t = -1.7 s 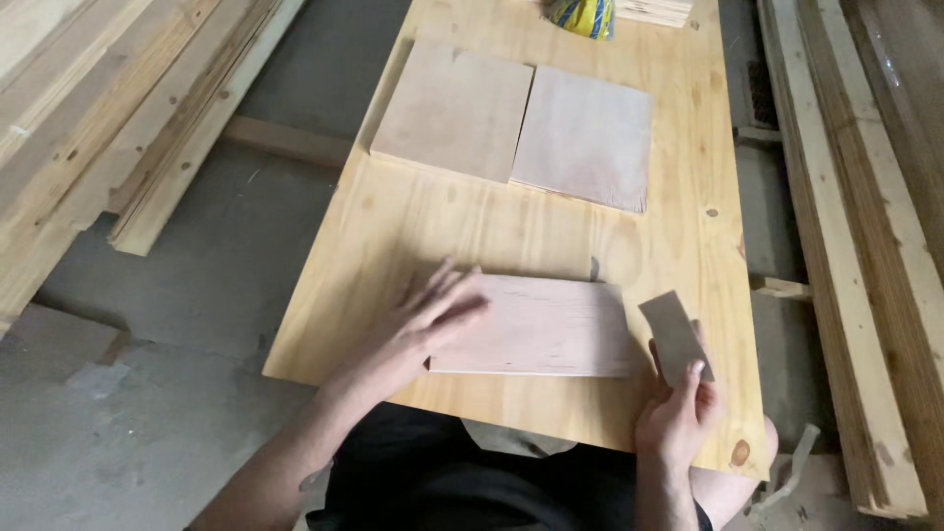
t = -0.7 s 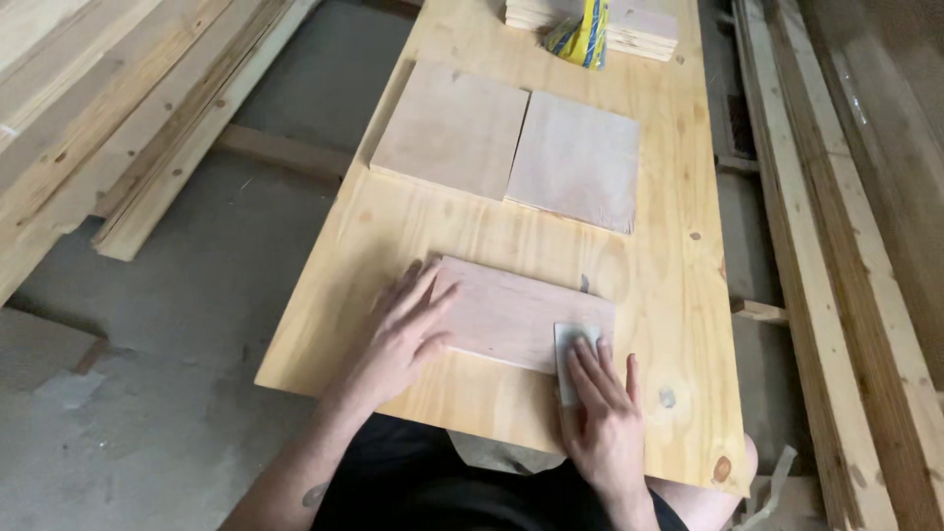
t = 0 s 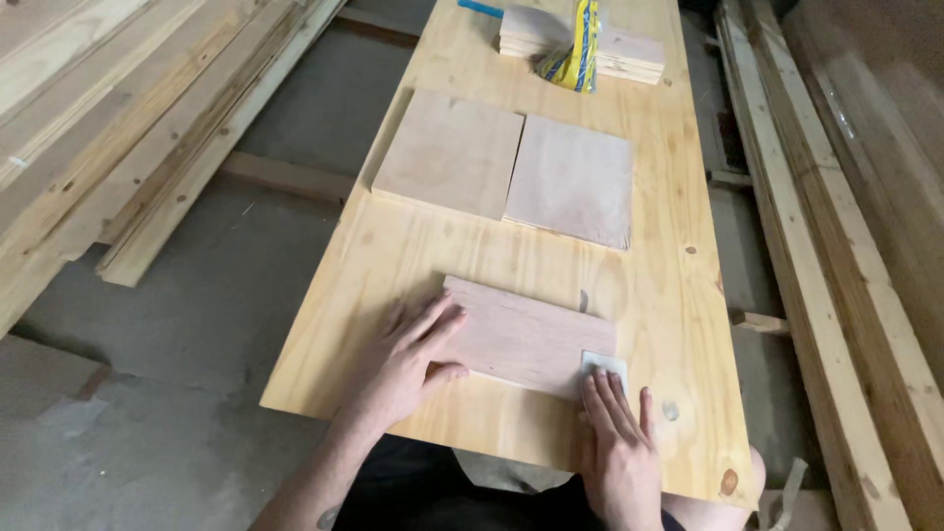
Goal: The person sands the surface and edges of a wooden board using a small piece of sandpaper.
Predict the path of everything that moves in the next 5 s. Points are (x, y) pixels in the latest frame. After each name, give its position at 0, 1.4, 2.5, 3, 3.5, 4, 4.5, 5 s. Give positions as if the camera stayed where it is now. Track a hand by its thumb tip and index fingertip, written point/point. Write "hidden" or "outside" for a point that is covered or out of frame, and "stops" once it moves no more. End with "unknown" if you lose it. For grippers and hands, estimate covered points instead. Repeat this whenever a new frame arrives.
small piece of sandpaper: (603, 379) (551, 344) (548, 338) (554, 341) (556, 362) (566, 366) (549, 337) (507, 318)
left hand: (466, 372)/(463, 312) (461, 375)/(462, 318) (463, 376)/(461, 319) (463, 375)/(460, 317) (466, 378)/(463, 314) (465, 373)/(462, 313) (464, 376)/(435, 297) (461, 370)/(429, 304)
right hand: (586, 415)/(586, 376) (545, 382)/(532, 338) (572, 376)/(536, 334) (576, 377)/(544, 336) (578, 402)/(546, 362) (594, 412)/(548, 361) (550, 374)/(526, 336) (509, 354)/(486, 315)

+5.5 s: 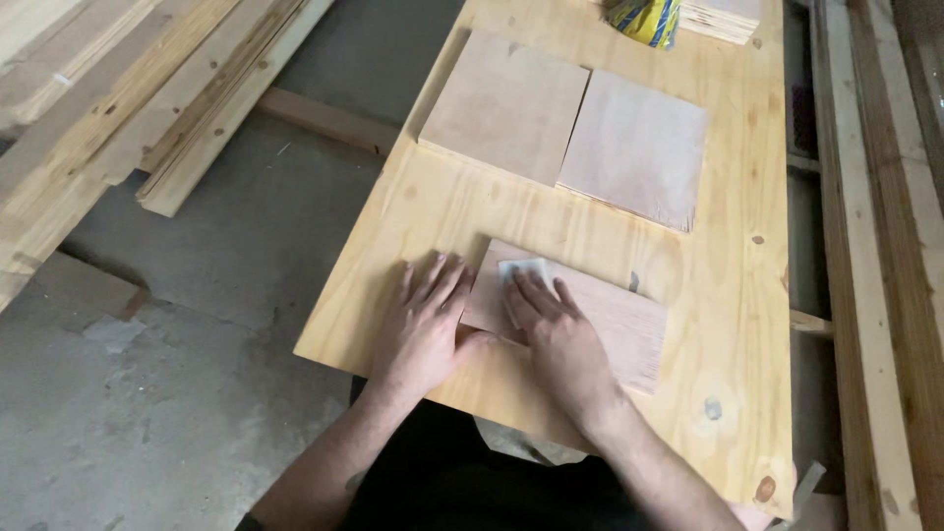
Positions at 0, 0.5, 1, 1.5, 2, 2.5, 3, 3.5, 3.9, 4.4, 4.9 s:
small piece of sandpaper: (524, 286) (506, 288) (503, 299) (522, 311) (561, 325) (581, 342) (575, 331) (564, 304) (548, 275) (517, 268) (503, 269)
left hand: (490, 338)/(471, 271) (482, 333)/(471, 273) (480, 335)/(472, 281) (485, 334)/(476, 281) (491, 336)/(480, 274) (486, 336)/(488, 280) (486, 337)/(488, 281) (484, 342)/(492, 273) (489, 338)/(486, 308) stops
right hand: (518, 322)/(504, 280) (503, 327)/(490, 286) (499, 340)/(486, 298) (527, 353)/(503, 309) (569, 382)/(550, 317) (592, 400)/(572, 333) (599, 388)/(566, 324) (574, 347)/(551, 297) (557, 326)/(532, 271) (512, 309)/(494, 269) (505, 309)/(489, 269)

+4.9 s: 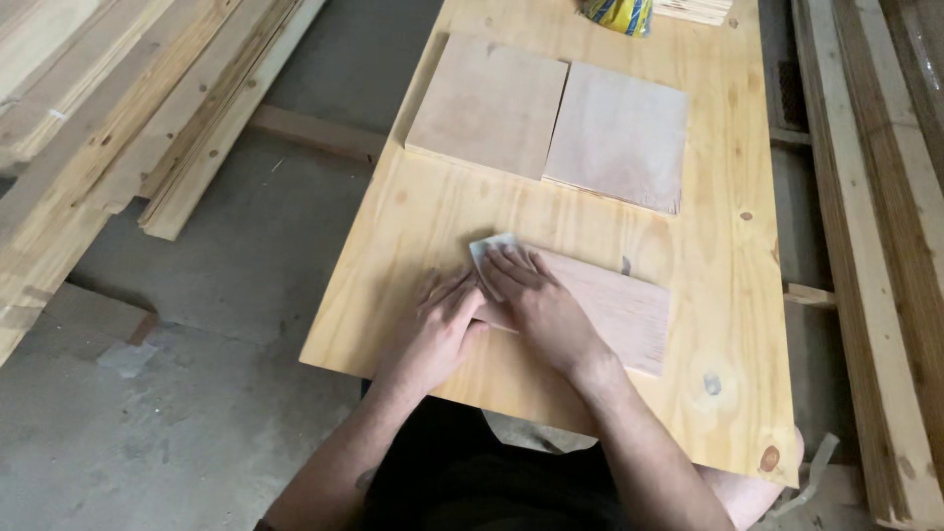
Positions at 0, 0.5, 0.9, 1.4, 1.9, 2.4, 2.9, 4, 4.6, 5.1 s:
small piece of sandpaper: (496, 263) (503, 272) (612, 355) (635, 350) (630, 339) (616, 331) (602, 323) (503, 256) (526, 304) (608, 350)
right hand: (501, 300)/(482, 263) (510, 316)/(486, 278) (629, 409)/(606, 344) (627, 414)/(620, 342) (621, 389)/(611, 331) (609, 393)/(597, 326) (612, 374)/(590, 315) (475, 308)/(490, 255) (536, 354)/(516, 298) (620, 406)/(604, 341)

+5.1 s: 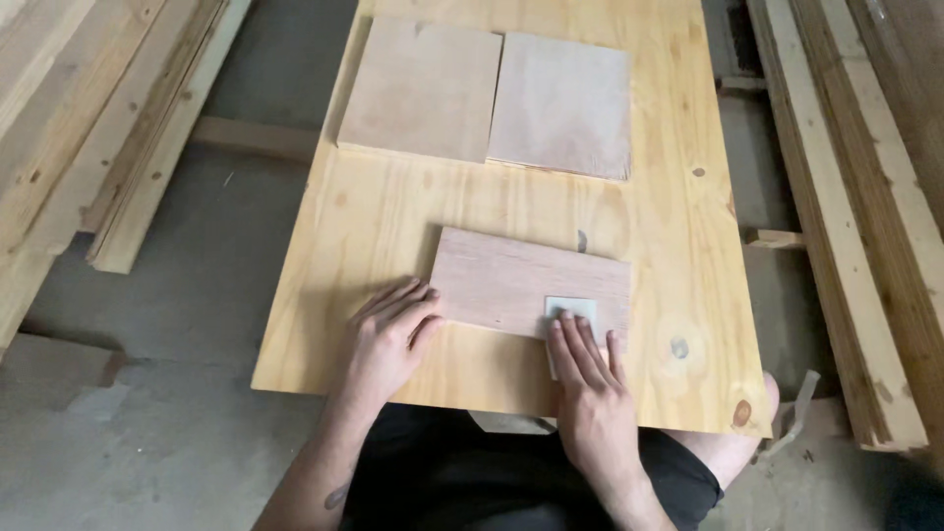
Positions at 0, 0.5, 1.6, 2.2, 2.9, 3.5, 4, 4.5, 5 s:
rectangular plywood board: (528, 286) (529, 288) (530, 289) (526, 287) (532, 308) (523, 317) stops
small piece of sandpaper: (571, 329) (591, 328) (451, 247) (615, 325) (689, 344) (666, 334) (644, 329) (638, 326) (619, 318)
left hand: (440, 314)/(438, 301) (440, 317)/(438, 301) (441, 320)/(438, 308) (441, 321)/(434, 303) (415, 315)/(418, 303) (422, 327)/(422, 283) (420, 326)/(425, 308) stops
right hand: (590, 383)/(565, 320) (594, 390)/(573, 322) (444, 297)/(440, 250) (620, 377)/(608, 318) (706, 391)/(716, 362) (689, 370)/(671, 317) (652, 364)/(654, 327) (644, 362)/(640, 332) (629, 359)/(622, 352)

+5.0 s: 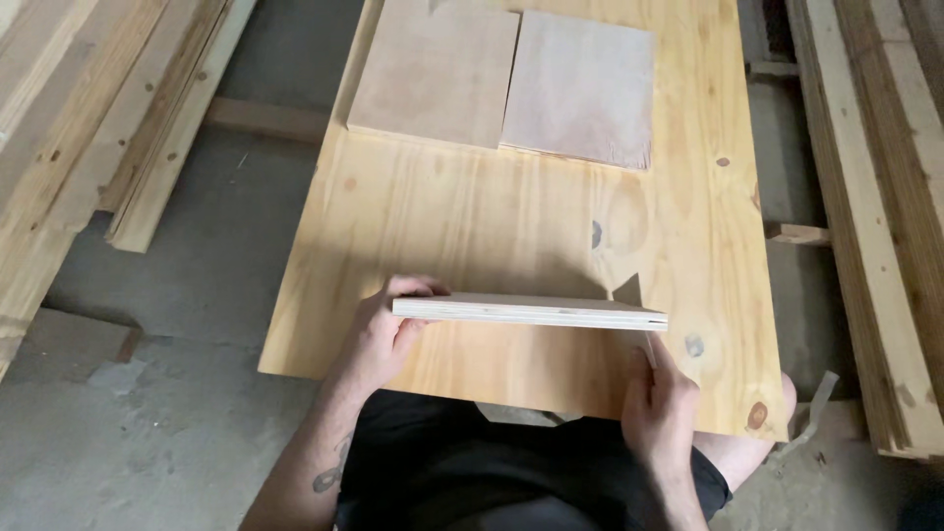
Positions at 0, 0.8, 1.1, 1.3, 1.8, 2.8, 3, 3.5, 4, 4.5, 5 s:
rectangular plywood board: (529, 310) (530, 310) (526, 309) (530, 310) (530, 308) (529, 310) (532, 311) (535, 304) (531, 285) (529, 288) (536, 292)
small piece of sandpaper: (633, 313) (652, 314) (667, 321) (654, 315) (650, 305) (646, 315) (667, 320) (501, 290) (572, 292) (556, 293) (484, 288)
left hand: (426, 310)/(431, 294) (426, 310)/(430, 292) (426, 311)/(430, 291) (426, 307)/(430, 293) (428, 308)/(429, 292) (427, 307)/(428, 292) (427, 308)/(431, 294) (436, 302)/(436, 286) (439, 283)/(437, 266) stops
right hand: (642, 354)/(635, 347) (657, 349)/(652, 344) (665, 355)/(677, 314) (658, 350)/(654, 347) (657, 345)/(652, 336) (652, 349)/(645, 329) (668, 358)/(681, 320) (543, 334)/(503, 295) (603, 358)/(577, 291) (573, 331)/(548, 295) (519, 328)/(464, 295)

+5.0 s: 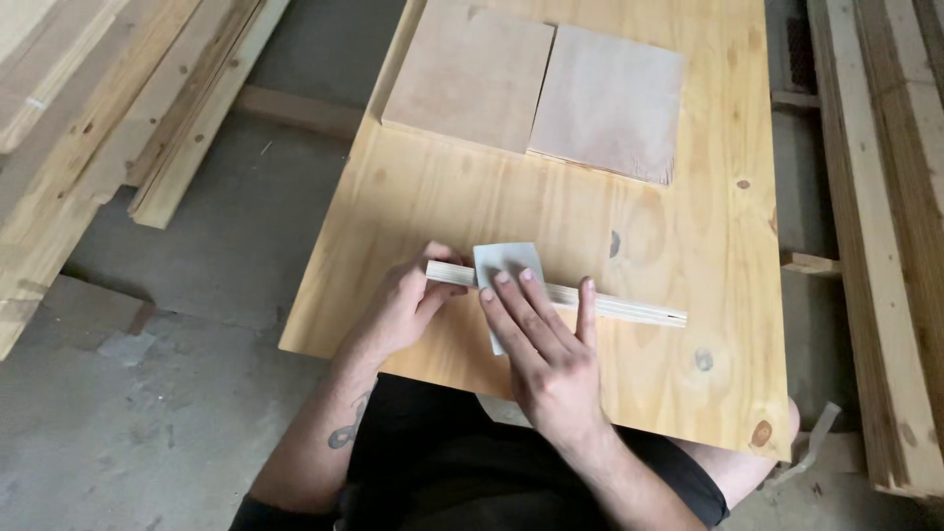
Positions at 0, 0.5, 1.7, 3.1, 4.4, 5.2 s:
small piece of sandpaper: (509, 288) (582, 308) (706, 276) (679, 268) (700, 298) (636, 294)
left hand: (456, 282)/(461, 270) (459, 281)/(460, 266) (471, 310)/(463, 282) (487, 335)/(470, 315) stops
right hand: (539, 329)/(490, 292) (613, 366)/(579, 318) (691, 325)/(688, 286) (660, 316)/(670, 267) (697, 342)/(719, 309) (656, 327)/(636, 298)

